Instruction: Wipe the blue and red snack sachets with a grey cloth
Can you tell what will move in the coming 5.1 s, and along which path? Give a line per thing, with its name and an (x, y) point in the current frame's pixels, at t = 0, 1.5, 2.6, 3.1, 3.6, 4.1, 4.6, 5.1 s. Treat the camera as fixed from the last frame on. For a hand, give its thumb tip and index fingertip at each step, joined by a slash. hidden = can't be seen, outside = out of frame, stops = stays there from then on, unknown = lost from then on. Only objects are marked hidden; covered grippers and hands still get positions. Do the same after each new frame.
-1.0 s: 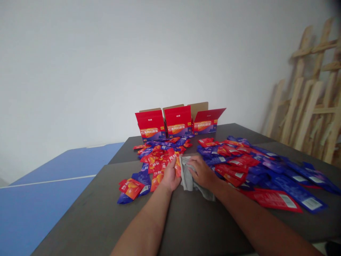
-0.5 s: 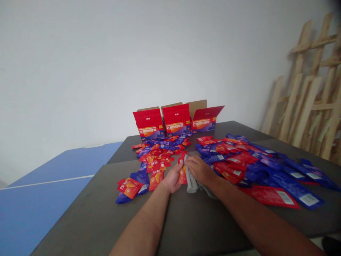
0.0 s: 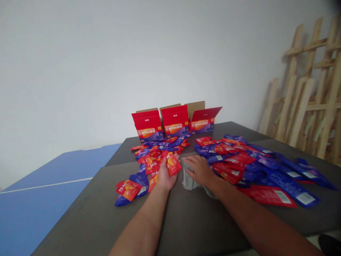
grey cloth: (192, 179) (201, 179) (201, 179) (201, 179) (201, 179) (201, 179) (195, 190) (193, 188)
red snack sachet: (173, 164) (231, 158) hidden hidden hidden hidden hidden hidden
red snack sachet: (153, 182) (153, 182) (152, 185) (158, 173) (165, 158) (193, 155) (179, 167) (176, 164)
left hand: (168, 157)/(175, 154) (192, 169)/(190, 163) stops
right hand: (188, 169)/(184, 161) (239, 159)/(228, 156) (155, 178)/(155, 171) (154, 177)/(151, 171) (169, 161)/(164, 153) (196, 163)/(192, 152) (187, 177)/(185, 162) (189, 176)/(185, 173)

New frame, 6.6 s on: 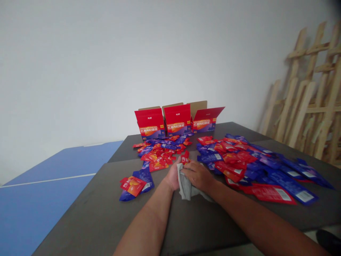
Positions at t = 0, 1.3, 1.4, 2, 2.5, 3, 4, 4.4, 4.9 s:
grey cloth: (189, 186) (195, 180) (198, 179) (200, 171) (193, 185) (198, 179) (196, 180) (200, 175) (193, 187)
red snack sachet: hidden (183, 178) (184, 176) (177, 164) (179, 162) (186, 172) (186, 174) (186, 168) (188, 159)
right hand: (185, 174)/(180, 172) (193, 162)/(189, 158) (196, 159)/(193, 155) (203, 154)/(200, 151) (190, 172)/(184, 172) (195, 162)/(191, 160) (193, 162)/(189, 159) (200, 156)/(197, 153) (188, 170)/(183, 169)

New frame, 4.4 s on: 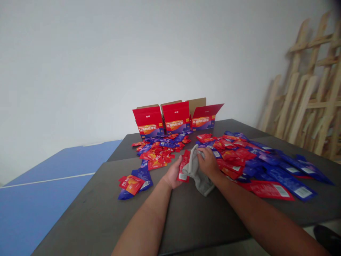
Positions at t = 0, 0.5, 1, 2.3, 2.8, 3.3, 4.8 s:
grey cloth: (198, 173) (191, 185) (192, 181) (196, 181) (196, 181) (196, 181) (195, 185)
red snack sachet: (184, 166) (187, 158) (173, 162) hidden hidden hidden hidden
left hand: (183, 156)/(194, 160) (180, 156)/(191, 165) (170, 155)/(175, 152) (180, 155)/(188, 154) (189, 161)/(190, 157) (191, 162)/(192, 157) unknown
right hand: (198, 154)/(195, 151) (186, 168)/(181, 167) (189, 165)/(188, 158) unknown

